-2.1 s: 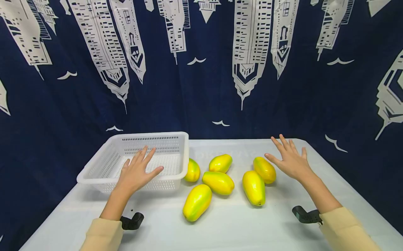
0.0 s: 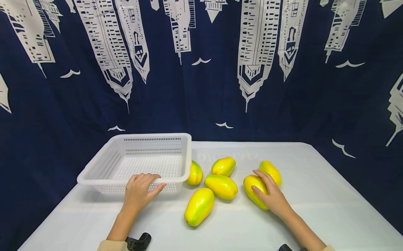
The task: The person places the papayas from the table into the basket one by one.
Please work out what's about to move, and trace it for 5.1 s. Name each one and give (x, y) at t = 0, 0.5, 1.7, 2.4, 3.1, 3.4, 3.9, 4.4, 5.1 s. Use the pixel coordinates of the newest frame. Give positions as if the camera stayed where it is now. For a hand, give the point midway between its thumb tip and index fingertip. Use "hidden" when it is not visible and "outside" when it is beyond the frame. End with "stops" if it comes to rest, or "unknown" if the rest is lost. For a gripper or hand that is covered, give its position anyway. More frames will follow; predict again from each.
yellow-green papaya: (256, 192) (255, 191) (251, 187) (252, 181) (244, 178) (238, 177) (223, 173) (205, 170) (196, 166)
right hand: (256, 178) (257, 182) (254, 185) (258, 179) (251, 175) (244, 174) (229, 170) (212, 168) (203, 164)

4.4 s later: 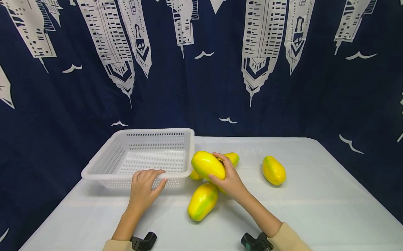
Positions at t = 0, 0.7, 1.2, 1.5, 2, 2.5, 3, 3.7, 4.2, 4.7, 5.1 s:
yellow-green papaya: (208, 167) (199, 162) (192, 159) (188, 157) (176, 171) stops
right hand: (215, 164) (206, 161) (199, 157) (196, 157) (190, 160) (194, 165) (207, 168) (227, 173) (230, 177) stops

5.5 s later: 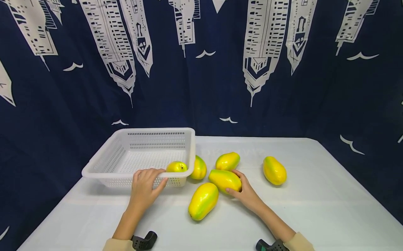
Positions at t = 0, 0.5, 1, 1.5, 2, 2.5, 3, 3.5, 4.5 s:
yellow-green papaya: (225, 181) (226, 181) (225, 181) (225, 183) (226, 182) (227, 176) (225, 172) (220, 173) (203, 174)
right hand: (233, 179) (233, 179) (233, 180) (233, 180) (235, 178) (236, 173) (235, 170) (230, 171) (214, 173)

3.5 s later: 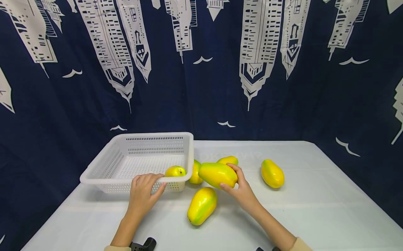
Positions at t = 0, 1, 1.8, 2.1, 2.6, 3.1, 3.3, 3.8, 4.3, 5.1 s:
yellow-green papaya: (218, 176) (201, 177) (190, 165) (184, 164) (177, 165) (171, 161) (171, 159) (171, 155) (170, 152) (177, 148)
right hand: (228, 174) (212, 176) (197, 163) (191, 162) (182, 162) (181, 161) (181, 158) (181, 153) (181, 150) (183, 150)

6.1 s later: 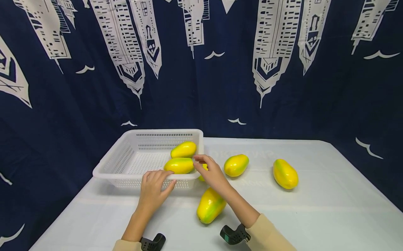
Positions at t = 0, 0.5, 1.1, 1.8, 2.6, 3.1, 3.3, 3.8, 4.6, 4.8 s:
right hand: (197, 160) (205, 171) (216, 184) (219, 184) (219, 190) (221, 195) (224, 198) (228, 201) stops

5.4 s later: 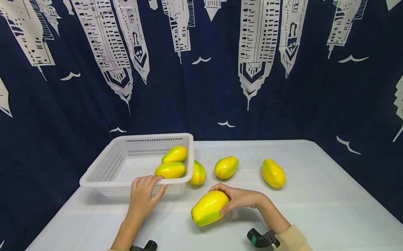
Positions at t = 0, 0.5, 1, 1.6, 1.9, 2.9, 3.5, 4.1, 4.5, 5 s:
yellow-green papaya: (210, 208) (211, 210) (210, 211) (210, 210) (210, 209) (210, 205) (207, 187) (206, 176) (204, 171) (192, 160)
right hand: (220, 202) (221, 204) (221, 205) (220, 203) (221, 203) (220, 199) (218, 183) (218, 173) (215, 169) (202, 159)

